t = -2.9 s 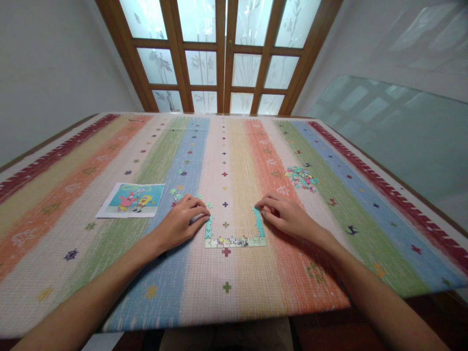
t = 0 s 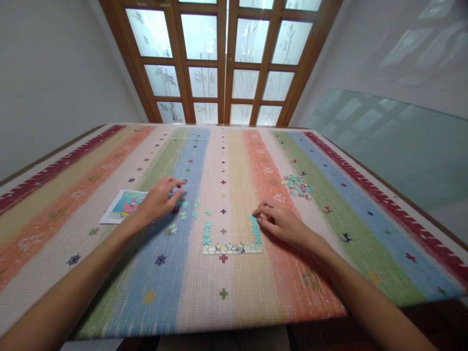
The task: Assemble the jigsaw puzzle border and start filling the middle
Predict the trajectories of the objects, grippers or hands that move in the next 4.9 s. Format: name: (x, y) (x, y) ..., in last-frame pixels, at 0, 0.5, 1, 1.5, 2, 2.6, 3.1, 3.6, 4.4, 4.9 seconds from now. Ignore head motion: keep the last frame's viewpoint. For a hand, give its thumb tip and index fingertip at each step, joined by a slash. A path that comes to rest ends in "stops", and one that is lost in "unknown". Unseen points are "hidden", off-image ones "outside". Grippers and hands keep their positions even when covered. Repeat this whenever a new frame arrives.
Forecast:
turquoise puzzle piece: hidden (179, 181) (180, 180) (206, 208) (208, 212) (209, 217) stops
left hand: (182, 190)/(186, 185) (184, 182)/(183, 182) (187, 181)/(182, 181) (210, 212)/(205, 212) (209, 214)/(209, 214) (209, 216)/(209, 219) (208, 219)/(208, 219) (208, 218)/(207, 219) (208, 219)/(207, 220) (205, 218)/(208, 212)
right hand: (262, 219)/(254, 220) (260, 219)/(254, 220) (260, 218)/(254, 220) (261, 218)/(254, 220) (260, 218)/(254, 220) (260, 220)/(253, 220) (261, 219)/(254, 220) (258, 220)/(253, 220) (256, 222)/(252, 220) (257, 233)/(249, 209)

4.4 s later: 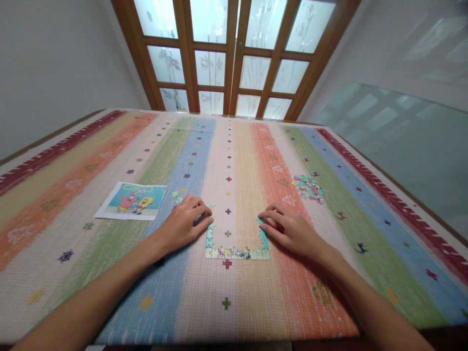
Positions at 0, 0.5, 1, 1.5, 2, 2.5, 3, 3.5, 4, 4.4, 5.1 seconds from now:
left hand: (211, 219)/(210, 220) (208, 219)/(212, 212) (210, 221)/(216, 218) (213, 230)/(212, 227) (213, 232)/(212, 232) (214, 242)/(211, 234) (215, 250)/(211, 235) (214, 249)/(212, 233) (214, 247)/(212, 232) (214, 258)/(216, 223) (209, 259)/(214, 224)
right hand: (263, 225)/(258, 222) (263, 238)/(257, 211) (265, 229)/(255, 212) (264, 227)/(258, 227) (264, 228)/(260, 230) (263, 232)/(257, 233) (261, 243)/(258, 233) (264, 255)/(257, 230) (264, 256)/(257, 228) (264, 262)/(254, 220) (265, 265)/(253, 221)

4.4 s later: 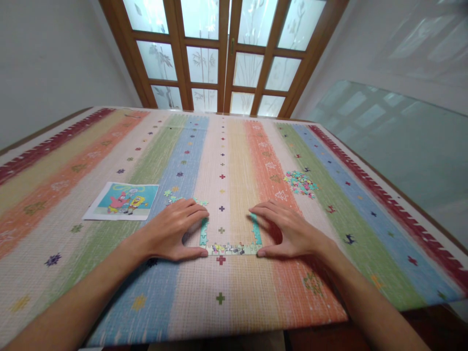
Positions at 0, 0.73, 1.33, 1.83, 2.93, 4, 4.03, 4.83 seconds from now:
left hand: (208, 255)/(210, 221) (204, 256)/(208, 222) (203, 255)/(207, 222) (205, 256)/(209, 221) (204, 255)/(211, 219) (203, 256)/(210, 221) (203, 257)/(210, 221) (198, 225)/(199, 215)
right hand: (258, 256)/(247, 216) (259, 260)/(247, 217) (259, 258)/(251, 221) (258, 258)/(249, 221) (258, 256)/(249, 221) (256, 244)/(254, 228) (256, 244)/(254, 228) (255, 236)/(255, 226)

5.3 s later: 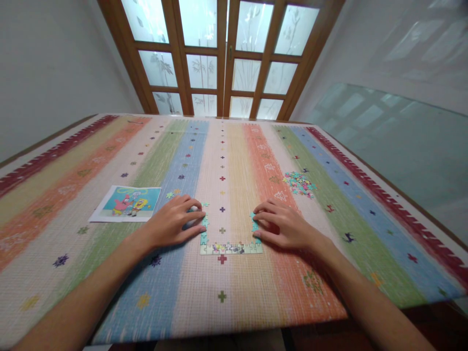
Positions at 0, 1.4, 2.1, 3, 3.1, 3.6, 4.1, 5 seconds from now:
left hand: (204, 228)/(205, 220) (162, 197)/(179, 192) (168, 204)/(175, 202) (188, 205)/(190, 202) (192, 205)/(192, 201) stops

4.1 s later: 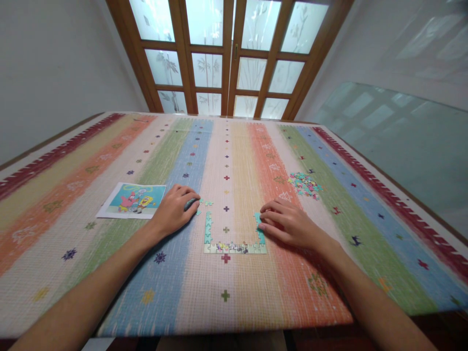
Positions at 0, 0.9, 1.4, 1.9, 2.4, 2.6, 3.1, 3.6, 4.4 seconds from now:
turquoise and yellow puzzle piece: (200, 202) (200, 202) (210, 209) (213, 212) stops
left hand: (198, 201)/(199, 202) (197, 202)/(197, 201) (206, 209)/(208, 209) (209, 211)/(212, 212) (211, 212)/(211, 214) (212, 212)/(213, 214) (208, 209)/(212, 211) (205, 213)/(213, 216) (182, 205)/(177, 204)

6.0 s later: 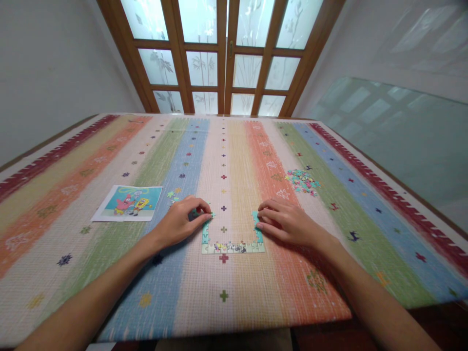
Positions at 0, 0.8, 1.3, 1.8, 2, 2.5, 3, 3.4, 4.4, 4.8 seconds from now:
left hand: (210, 215)/(209, 216) (214, 220)/(218, 214) (213, 225)/(216, 222) (211, 223)/(217, 218) (212, 224)/(217, 221) (213, 225)/(218, 224) (212, 223)/(218, 220) (196, 209)/(205, 211) (177, 225)/(170, 225) (170, 199)/(167, 194)

